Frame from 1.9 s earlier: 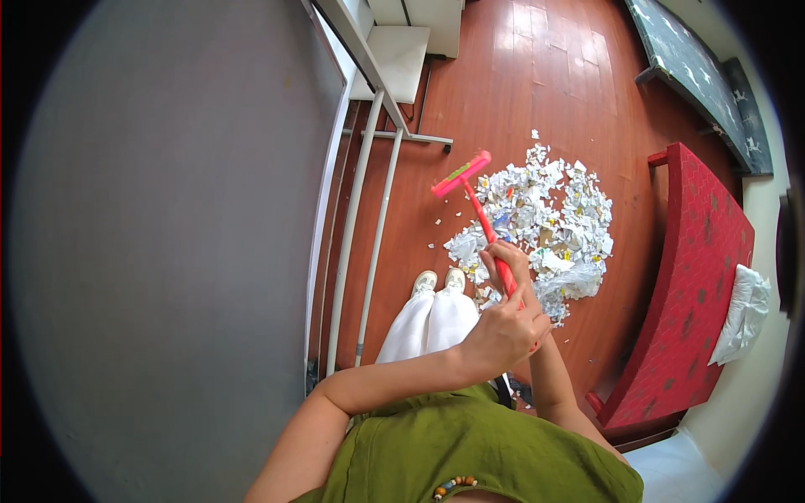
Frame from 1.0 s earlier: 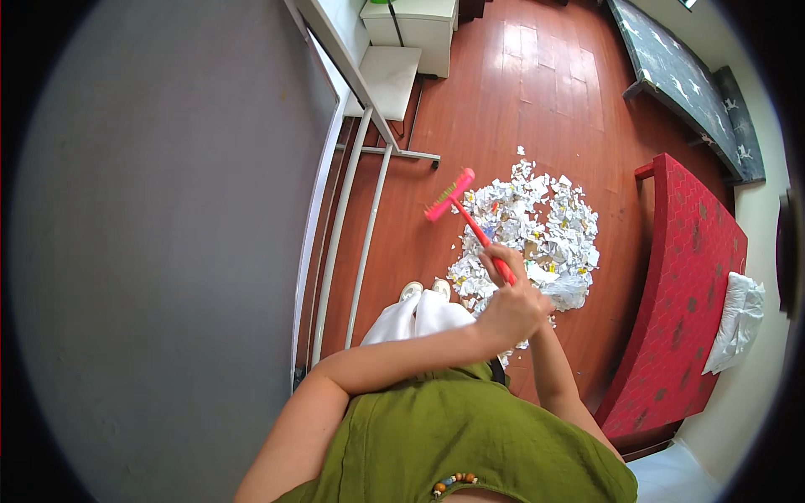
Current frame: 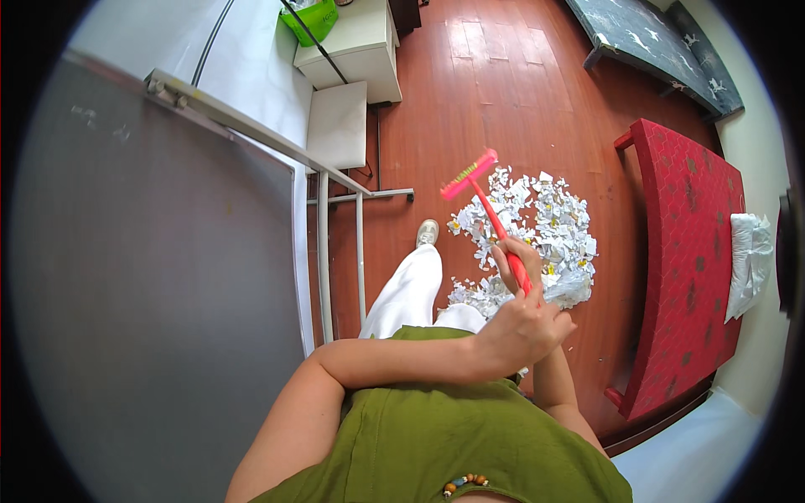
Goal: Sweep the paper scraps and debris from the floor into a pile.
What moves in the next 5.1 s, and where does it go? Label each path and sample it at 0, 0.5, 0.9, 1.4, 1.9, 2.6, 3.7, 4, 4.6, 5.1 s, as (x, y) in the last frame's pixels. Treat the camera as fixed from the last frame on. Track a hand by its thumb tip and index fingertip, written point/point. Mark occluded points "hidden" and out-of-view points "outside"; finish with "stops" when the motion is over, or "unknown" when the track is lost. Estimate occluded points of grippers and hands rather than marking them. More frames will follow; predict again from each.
red broom with pink head: (493, 218) (434, 141) (480, 112) (511, 151) (505, 160) (538, 151) (562, 200) (550, 182) (579, 251) (517, 224)
pile of white paper scraps: (535, 241) (535, 241) (499, 127) (530, 164) (540, 165) (569, 184) (597, 238) (589, 251) (617, 250) (584, 264)
left hand: (562, 331)/(549, 324) (494, 176)/(481, 174) (534, 162)/(528, 151) (553, 214)/(546, 210) (574, 249)/(559, 241) (571, 224)/(565, 218) (559, 291)/(558, 275) (553, 254)/(552, 244) (568, 345)/(570, 311) (528, 305)/(519, 288)
right hand: (494, 247)/(500, 254) (435, 170)/(443, 166) (486, 148)/(493, 155) (514, 182)/(517, 187) (511, 209)/(516, 215) (529, 179)/(533, 187) (528, 216)/(529, 221) (514, 196)/(520, 199) (519, 266)/(525, 276) (475, 247)/(485, 249)

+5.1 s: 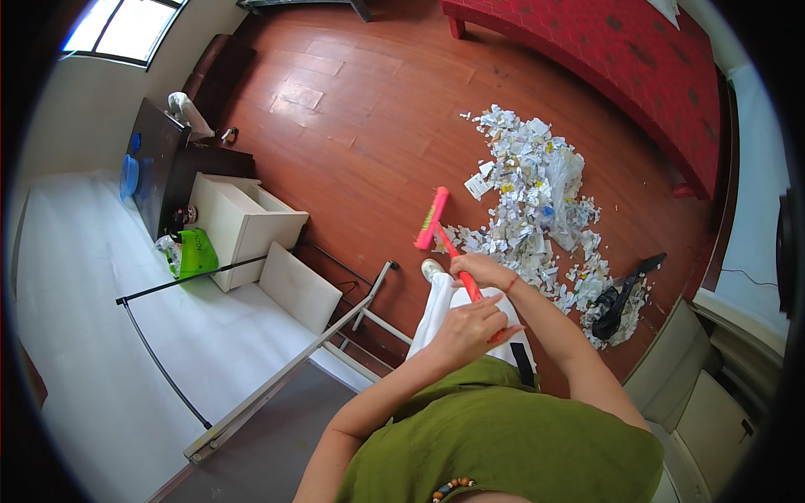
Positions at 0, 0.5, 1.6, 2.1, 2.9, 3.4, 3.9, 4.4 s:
red broom with pink head: (453, 253) (499, 261) (544, 198) (472, 73) (563, 96) (585, 76) (643, 176) (652, 144)
pile of white paper scraps: (535, 207) (533, 203) (546, 205) (548, 177) (559, 190) (555, 198) (560, 235) (576, 234)
crumpled clear plastic bag: (565, 186) (565, 186) (565, 186) (565, 186) (583, 178) (605, 184) (628, 191) (654, 207)
left hand: (514, 327)/(492, 329) (536, 408)/(499, 389) (594, 350)/(575, 333) (547, 133)/(533, 128) (637, 128)/(614, 120) (649, 145)/(637, 138) (684, 247)/(673, 231) (678, 231)/(671, 222)
right hand: (453, 287)/(462, 278) (493, 300)/(506, 293) (529, 228)/(540, 235) (480, 105)/(486, 107) (558, 147)/(565, 149) (581, 112)/(585, 116) (617, 204)/(623, 210) (632, 171)/(635, 176)

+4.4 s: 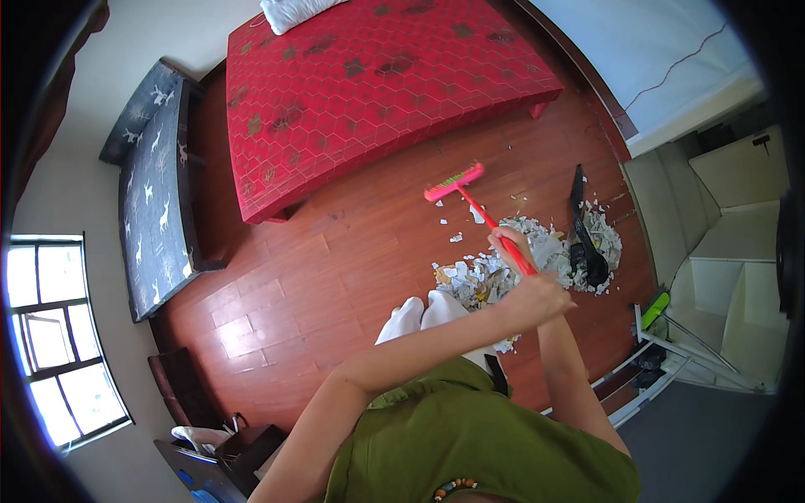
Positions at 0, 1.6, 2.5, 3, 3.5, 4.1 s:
red broom with pink head: (487, 219) (573, 180) (651, 148) (670, 170) (666, 210) (677, 172)
pile of white paper scraps: (509, 264) (543, 261) (569, 258) stops
black plastic bag: (586, 241) (586, 241) (586, 241) (586, 241) (597, 247) (632, 262)
crumpled clear plastic bag: (538, 246) (583, 189) hidden hidden (641, 215) hidden
left hand: (567, 309)/(556, 304) (610, 233)/(597, 226) (660, 175)/(663, 170) (673, 190)/(672, 186) (697, 225)/(690, 214) (689, 197)/(685, 193)
right hand: (495, 242)/(501, 243) (560, 211)/(563, 212) (634, 164)/(636, 168) (648, 175)/(651, 178) (634, 227)/(637, 229) (654, 182)/(657, 184)

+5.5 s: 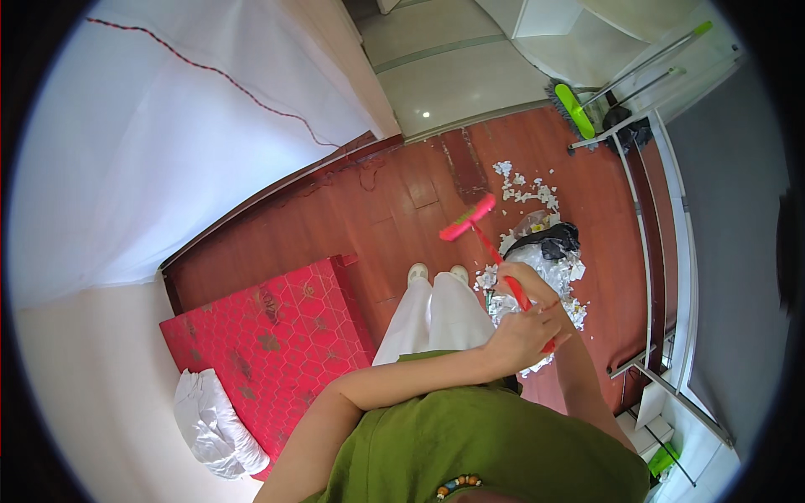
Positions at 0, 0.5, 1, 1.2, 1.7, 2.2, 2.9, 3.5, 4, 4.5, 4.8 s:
red broom with pink head: (496, 257) (549, 194) (571, 273) (581, 308) (603, 224) (590, 287) (583, 241) (572, 267) (533, 206) (558, 282) (515, 208)
pile of white paper scraps: (535, 283) (538, 285) (552, 292) (556, 304) (561, 299) (565, 299) (573, 306) (573, 294) (568, 295) (569, 293) (574, 299)
black plastic bag: (550, 240) (550, 240) (576, 245) (578, 274) (574, 264) (569, 259) (565, 273) (565, 273) (565, 273) (552, 274) (553, 274)
crumpled clear plastic bag: (541, 264) (541, 264) (541, 264) (557, 295) (543, 288) stops
left hand: (563, 334)/(544, 332) (582, 291)/(581, 286) (585, 364)/(588, 361) (591, 394)/(595, 389) (607, 309)/(609, 305) (583, 371)/(585, 367) (580, 328)/(580, 325) (585, 358)/(586, 353) (555, 294)/(552, 290) (578, 373)/(573, 367) (545, 301)/(546, 296)
right hand: (495, 287)/(503, 283) (550, 259)/(553, 258) (561, 295)/(562, 294) (559, 332)/(567, 333) (585, 243)/(591, 245) (565, 308)/(569, 310) (559, 258)/(567, 258) (545, 289)/(555, 292) (525, 229)/(528, 233) (533, 306)/(542, 308) (507, 229)/(513, 229)

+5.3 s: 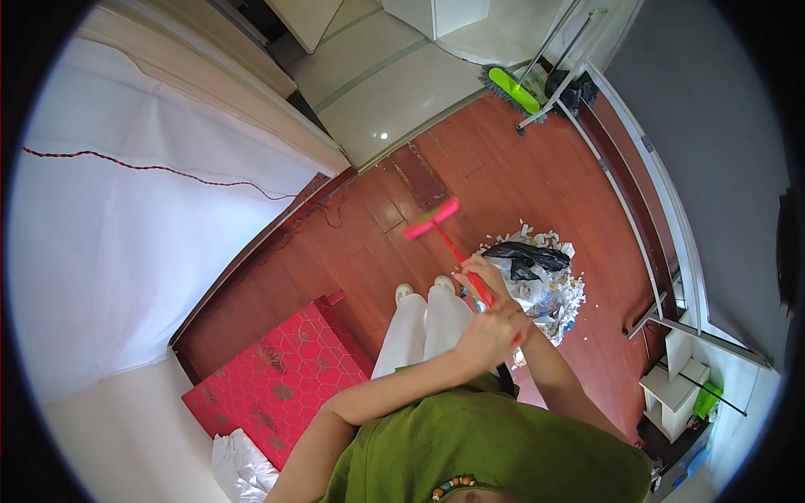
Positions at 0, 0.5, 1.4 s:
red broom with pink head: (459, 255) (456, 282) (504, 393)
pile of white paper scraps: (528, 284) (527, 303) (565, 449)
left hand: (524, 323)/(512, 325) (532, 387)/(515, 380) (482, 499)/(482, 482)
right hand: (458, 277)/(465, 270) (455, 294)/(462, 296) (485, 365)/(490, 364)

